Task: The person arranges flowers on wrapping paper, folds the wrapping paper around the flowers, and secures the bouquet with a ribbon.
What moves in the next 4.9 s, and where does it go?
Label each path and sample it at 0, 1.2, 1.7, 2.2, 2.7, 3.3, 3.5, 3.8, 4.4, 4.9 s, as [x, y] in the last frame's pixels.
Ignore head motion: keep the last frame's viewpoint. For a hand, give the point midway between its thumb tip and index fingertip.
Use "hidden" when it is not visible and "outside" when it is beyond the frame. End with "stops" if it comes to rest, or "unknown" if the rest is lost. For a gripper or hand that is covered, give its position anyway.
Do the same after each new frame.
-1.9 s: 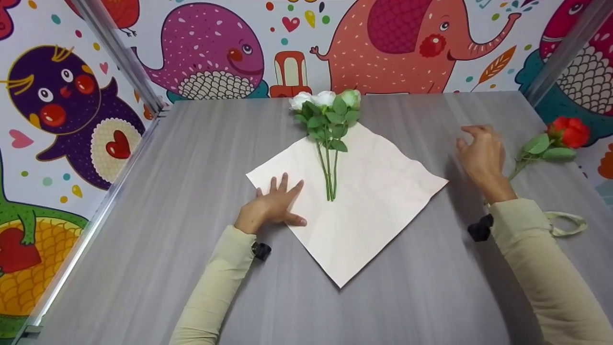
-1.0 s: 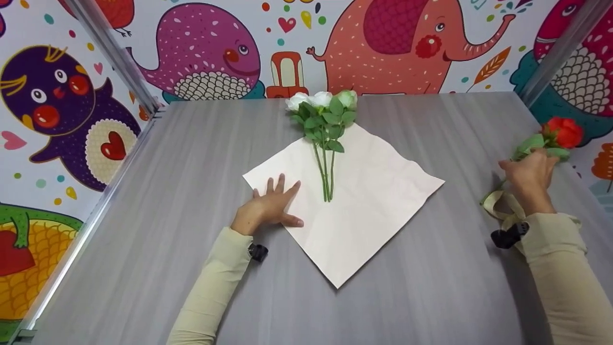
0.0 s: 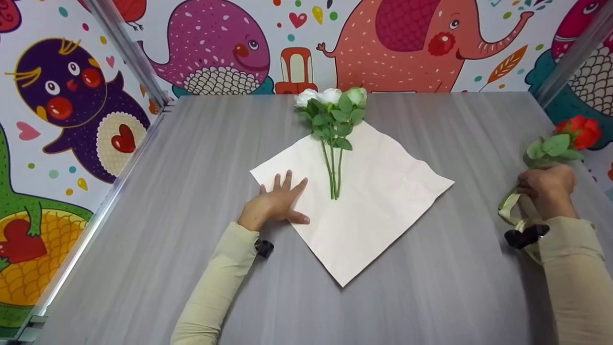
red rose with green stem: [556, 150] [524, 118] [482, 108] [445, 107] [408, 109] [377, 116] [372, 122] [370, 127] stops
right hand: [520, 178] [499, 140] [464, 131] [433, 132] [397, 135] [370, 140] [364, 144] [363, 147] [358, 151] [357, 153]

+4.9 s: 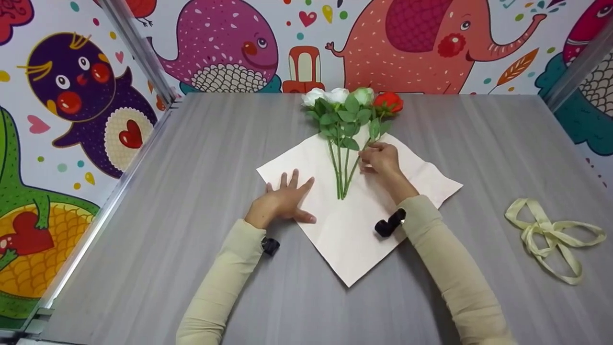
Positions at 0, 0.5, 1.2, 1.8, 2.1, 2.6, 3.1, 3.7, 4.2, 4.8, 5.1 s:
pink and cream wrapping paper: [357, 196] [357, 196] [357, 196] [357, 196] [357, 196] [357, 196] [357, 196] [356, 187] [357, 179] stops
right hand: [364, 153] [358, 155] [366, 160] [370, 163] [367, 173] [368, 228] [378, 246] [379, 219] [384, 183] [393, 210] [403, 197]

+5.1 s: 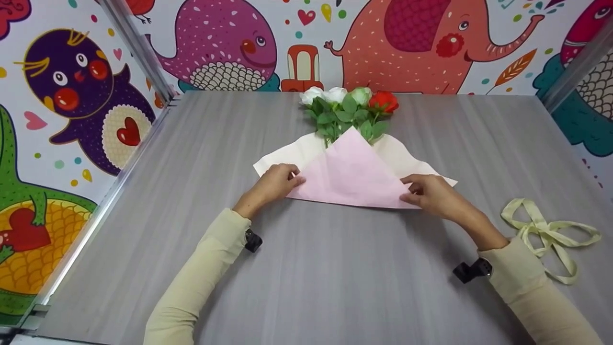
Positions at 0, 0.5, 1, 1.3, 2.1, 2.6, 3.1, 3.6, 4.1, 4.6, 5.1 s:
left hand: [302, 185] [305, 175] [291, 182] [286, 184] [285, 184] [285, 183] [286, 182] [288, 183] [281, 157] [281, 134] [322, 135]
right hand: [399, 197] [371, 177] [357, 187] [344, 178] [372, 188] [420, 196] [357, 179] [334, 196] [334, 197] [343, 183] [367, 157]

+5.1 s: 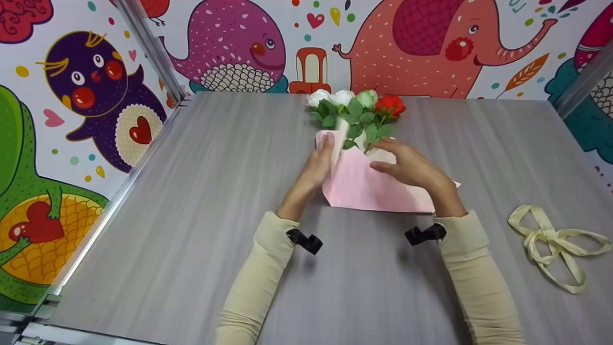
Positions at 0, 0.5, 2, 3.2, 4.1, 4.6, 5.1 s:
pink and cream wrapping paper: [362, 176] [366, 175] [370, 175] [372, 175] stops
left hand: [327, 137] [347, 161] [333, 191] [329, 151] [328, 148] [356, 177] [373, 208]
right hand: [371, 160] [377, 146] [332, 191] [332, 194] [332, 199] [367, 168] [388, 163]

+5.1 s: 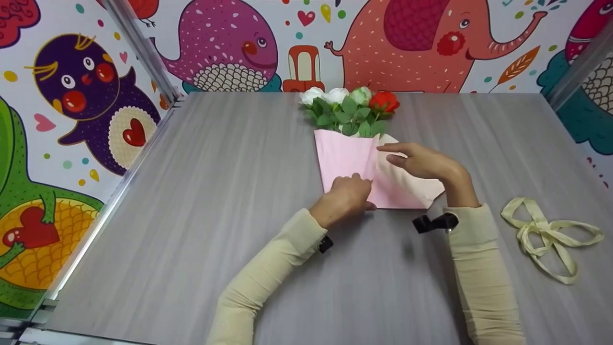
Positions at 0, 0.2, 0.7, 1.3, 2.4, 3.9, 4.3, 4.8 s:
pink and cream wrapping paper: [370, 172] [370, 172] [371, 171] [363, 166] [344, 160] [338, 162] stops
left hand: [368, 205] [370, 210] [372, 205] [368, 203] [342, 202] [343, 186] stops
right hand: [381, 159] [384, 160] [389, 159] [412, 138] [362, 161] [353, 172] [354, 169] [359, 167]

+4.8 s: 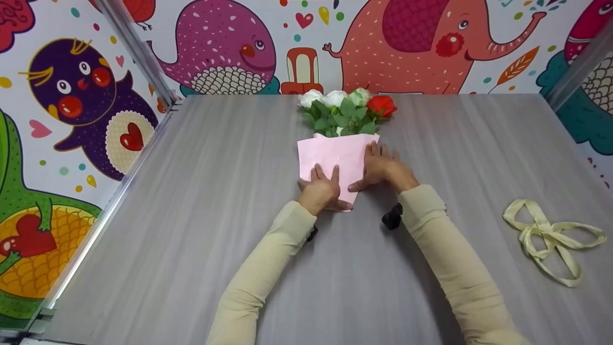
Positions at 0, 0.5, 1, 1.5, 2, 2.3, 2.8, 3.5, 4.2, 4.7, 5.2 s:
red rose with green stem: [373, 125] [373, 125] [373, 125] [373, 125] [373, 125] [373, 125] [373, 125] [373, 125] [373, 125] [373, 125] [360, 119]
pink and cream wrapping paper: [338, 167] [339, 167] [337, 167] [337, 168] [339, 168] [340, 168] [339, 168] [339, 167] [340, 165] [339, 166] [327, 160]
left hand: [344, 190] [343, 191] [344, 190] [345, 191] [341, 182] [334, 174] [330, 167] [329, 179] [351, 176] [355, 178] [341, 174]
right hand: [359, 170] [361, 168] [362, 164] [368, 158] [369, 155] [368, 155] [369, 154] [369, 154] [359, 154] [379, 177] [447, 186]

